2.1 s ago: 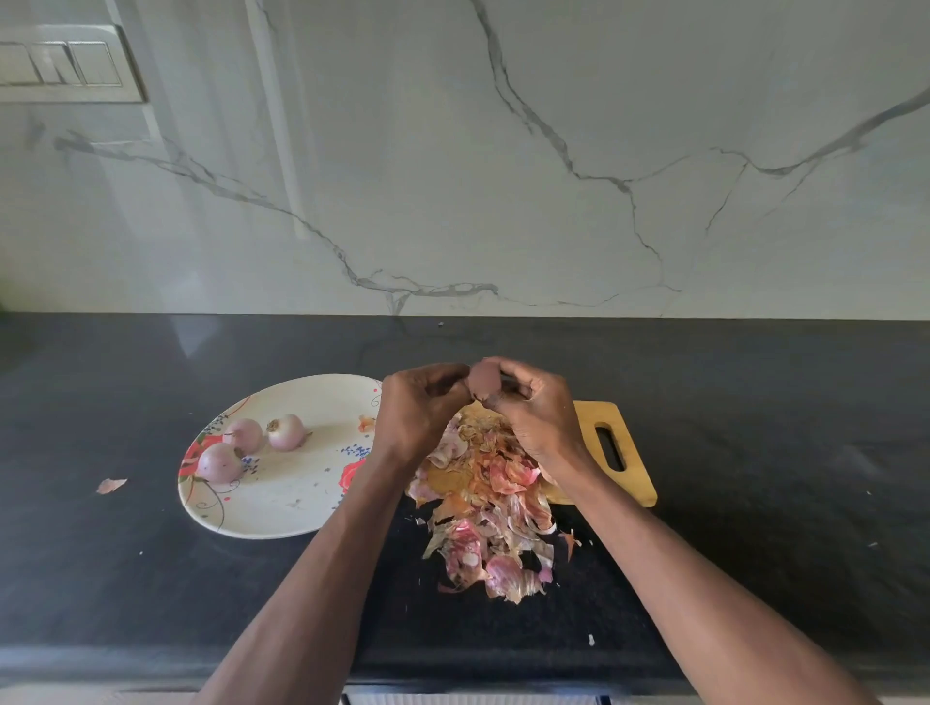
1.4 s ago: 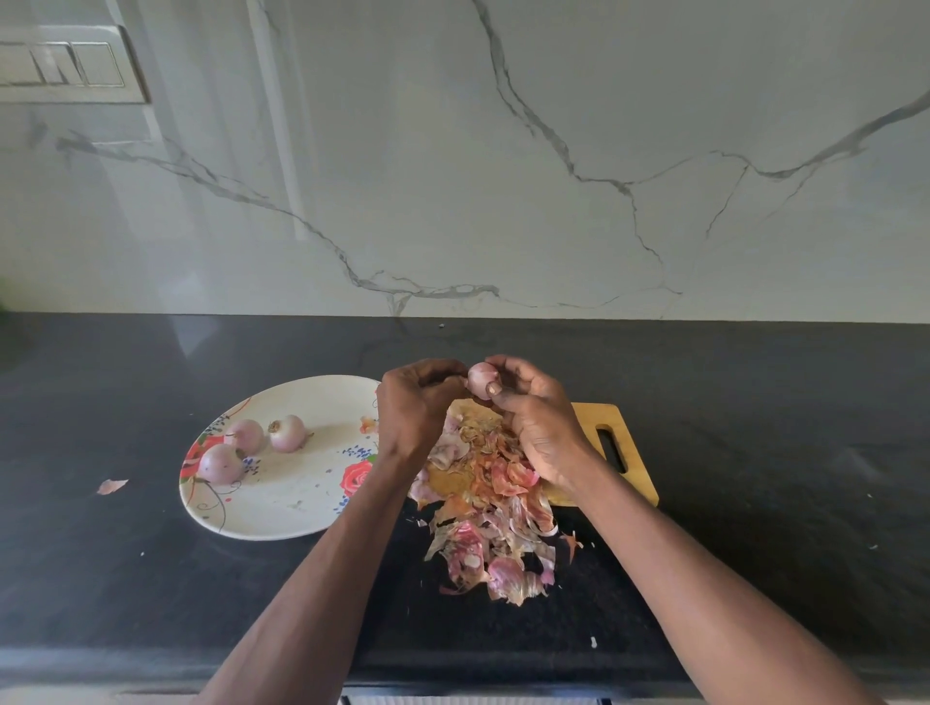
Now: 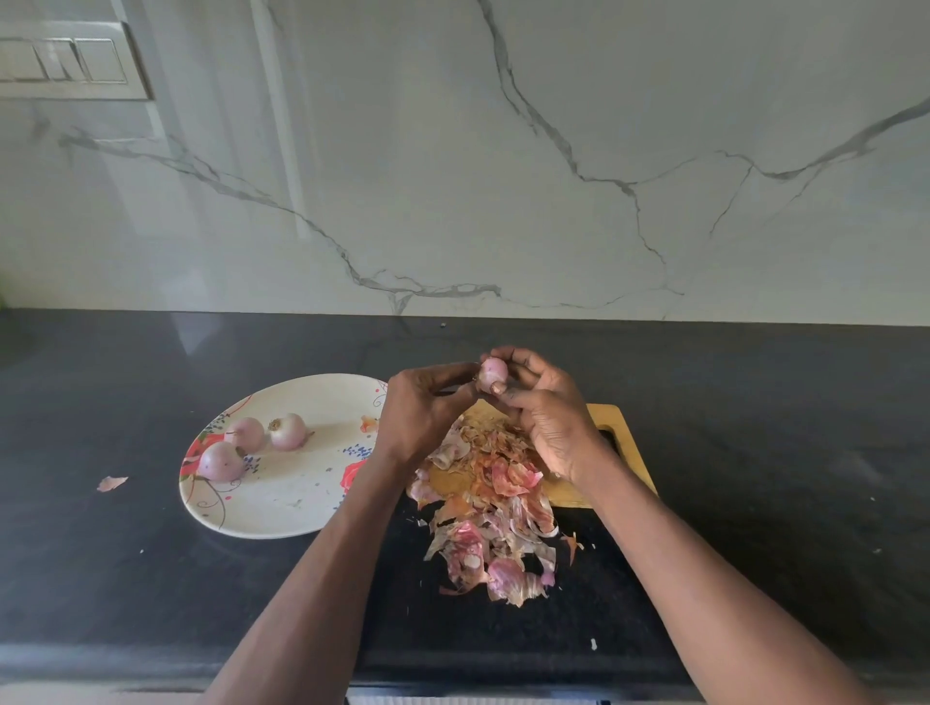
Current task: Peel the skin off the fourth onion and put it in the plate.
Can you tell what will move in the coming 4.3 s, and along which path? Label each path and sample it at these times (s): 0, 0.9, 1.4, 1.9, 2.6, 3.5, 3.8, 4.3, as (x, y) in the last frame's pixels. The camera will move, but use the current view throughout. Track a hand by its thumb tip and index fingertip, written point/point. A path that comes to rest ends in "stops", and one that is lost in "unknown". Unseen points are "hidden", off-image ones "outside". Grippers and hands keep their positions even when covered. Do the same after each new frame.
left hand: (477, 382)/(480, 363) (473, 384)/(475, 372) (430, 394)/(449, 370) (477, 384)/(471, 360) (474, 391)/(476, 372) (480, 388)/(478, 378) (464, 387)/(475, 377) (444, 377)/(450, 378)
right hand: (488, 393)/(491, 354) (483, 396)/(484, 364) (481, 391)/(486, 360) (479, 401)/(489, 357) (478, 408)/(485, 369) (478, 396)/(481, 368) (472, 397)/(483, 367) (470, 399)/(486, 371)

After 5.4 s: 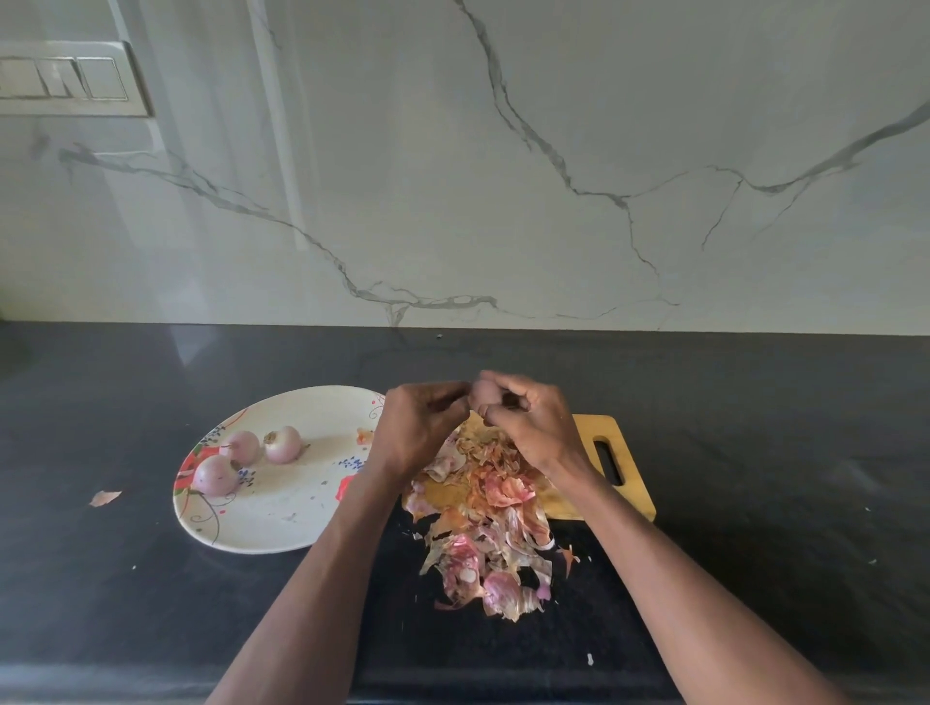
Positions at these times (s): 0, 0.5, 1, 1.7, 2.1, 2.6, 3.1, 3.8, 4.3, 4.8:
left hand: (469, 398)/(475, 382) (471, 402)/(472, 390) (470, 400)/(468, 388) (448, 390)/(450, 381) (452, 393)/(465, 381) (428, 397)/(437, 396) (462, 391)/(466, 372) (465, 394)/(471, 376) (455, 393)/(459, 381) (426, 397)/(429, 419)
right hand: (473, 403)/(480, 373) (476, 407)/(477, 381) (477, 411)/(476, 381) (478, 418)/(472, 378) (469, 414)/(473, 380) (469, 406)/(479, 373) (478, 397)/(484, 361) (479, 401)/(479, 372) (472, 412)/(472, 378) (477, 421)/(470, 369)

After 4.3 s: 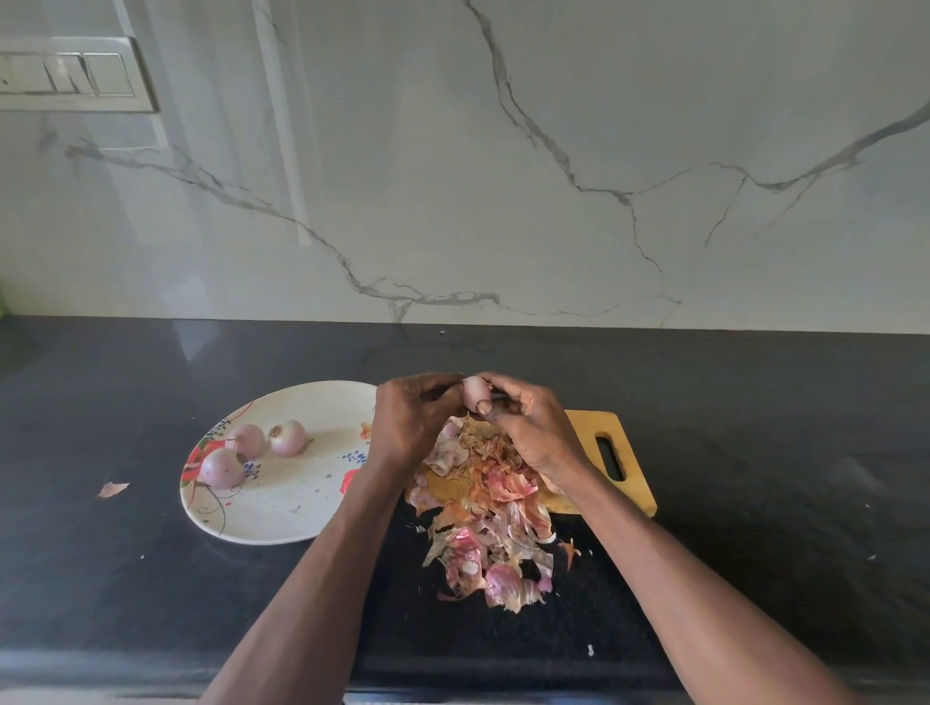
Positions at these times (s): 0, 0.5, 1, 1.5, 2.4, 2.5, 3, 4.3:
left hand: (458, 388)/(462, 377) (429, 392)/(432, 414) (472, 404)/(473, 382) (474, 404)/(472, 395) (452, 389)/(459, 384) (446, 386)/(454, 383) (459, 383)/(458, 373) (444, 391)/(448, 389)
right hand: (475, 407)/(474, 374) (479, 417)/(473, 365) (493, 417)/(481, 374) (489, 423)/(477, 383) (479, 413)/(475, 371) (480, 412)/(475, 370) (484, 412)/(480, 367) (482, 401)/(481, 378)

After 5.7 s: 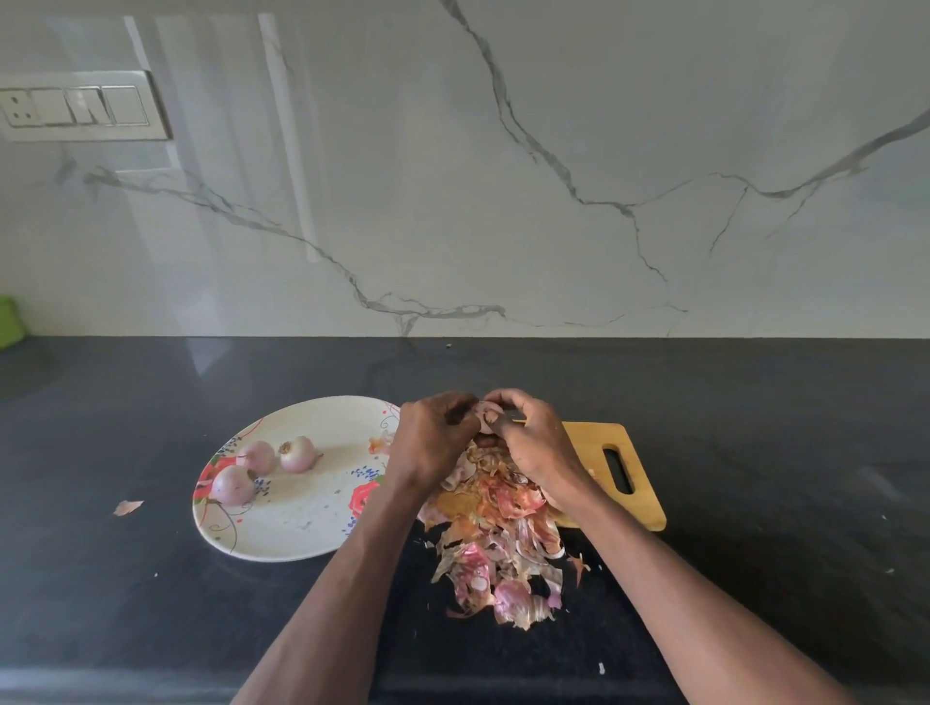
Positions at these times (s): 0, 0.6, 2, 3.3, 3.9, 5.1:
small pink onion: (488, 416) (490, 411) (497, 388) (493, 397) (494, 399) (495, 405)
left hand: (478, 411)/(484, 404) (462, 404)/(469, 395) (469, 389)/(464, 373) (460, 388)/(463, 383) (484, 402)/(491, 391) (479, 401)/(487, 393)
right hand: (482, 406)/(479, 402) (475, 426)/(478, 396) (499, 397)/(492, 385) (504, 394)/(487, 392) (490, 404)/(492, 385) (495, 398)/(488, 403)

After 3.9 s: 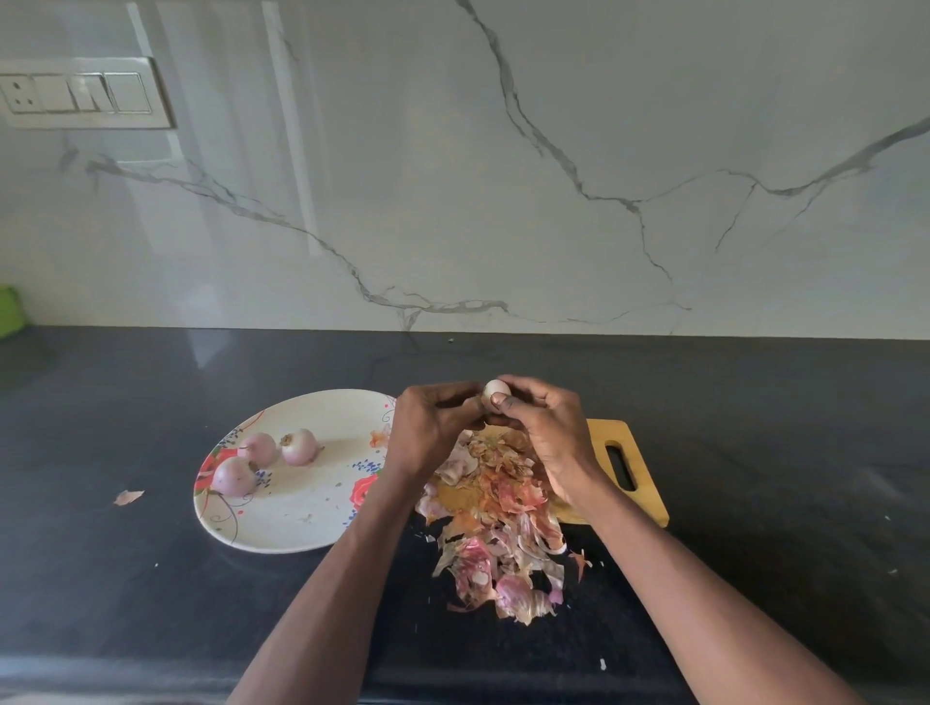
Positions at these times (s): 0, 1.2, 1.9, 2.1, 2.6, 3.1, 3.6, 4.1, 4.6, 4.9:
small pink onion: (497, 394) (500, 401) (497, 410) (494, 411) (503, 403) (492, 402) (473, 391) (466, 389) (486, 397) (468, 384)
left hand: (487, 397)/(495, 386) (482, 396)/(490, 388) (498, 407)/(498, 407) (471, 403)/(480, 402) (478, 398)/(489, 385) (448, 393)/(469, 402) (460, 382)/(482, 389) (450, 375)/(478, 396) (478, 374)/(502, 402) (448, 368)/(479, 391)
right hand: (493, 399)/(496, 380) (498, 393)/(491, 397) (494, 399)/(491, 417) (498, 400)/(491, 413) (514, 399)/(494, 397) (505, 387)/(488, 395) (498, 399)/(492, 390) (521, 390)/(503, 385) (506, 386)/(500, 387) (523, 383)/(509, 383)

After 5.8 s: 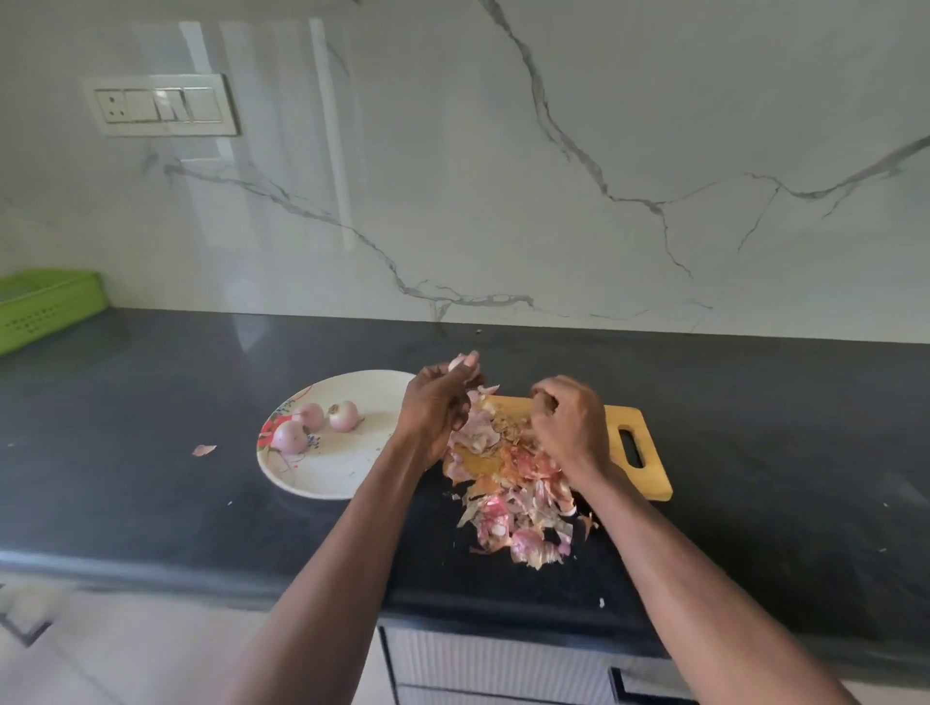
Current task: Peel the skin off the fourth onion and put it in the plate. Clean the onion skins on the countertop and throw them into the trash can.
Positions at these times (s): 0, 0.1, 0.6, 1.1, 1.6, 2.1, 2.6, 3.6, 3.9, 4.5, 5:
small pink onion: (462, 368) (443, 386) (290, 463) (284, 470) (277, 479) stops
white floral plate: (353, 433) (353, 433) (353, 433) (353, 433) (353, 433) (332, 428) stops
wooden cutting board: (559, 448) (559, 448) (559, 448) (559, 448) (559, 448) (559, 448) (559, 448) (559, 448) (559, 448) (559, 448) (549, 417)
left hand: (478, 355)/(476, 374) (462, 374)/(446, 387) (325, 446)/(303, 440) (350, 426)/(348, 426) (427, 469)/(435, 480) (414, 468)/(417, 443) (386, 441)/(387, 412) (479, 379)/(469, 401) (441, 396)/(444, 406) (445, 451)/(455, 456) (444, 451)/(454, 427)
right hand: (542, 397)/(531, 394) (545, 391)/(532, 389) (410, 450)/(395, 464) (430, 447)/(409, 441) (626, 449)/(626, 439) (631, 462)/(621, 450) (626, 463)/(610, 460) (590, 443)/(582, 426) (589, 443)/(582, 421) (645, 455)/(663, 456) (634, 451)/(655, 416)

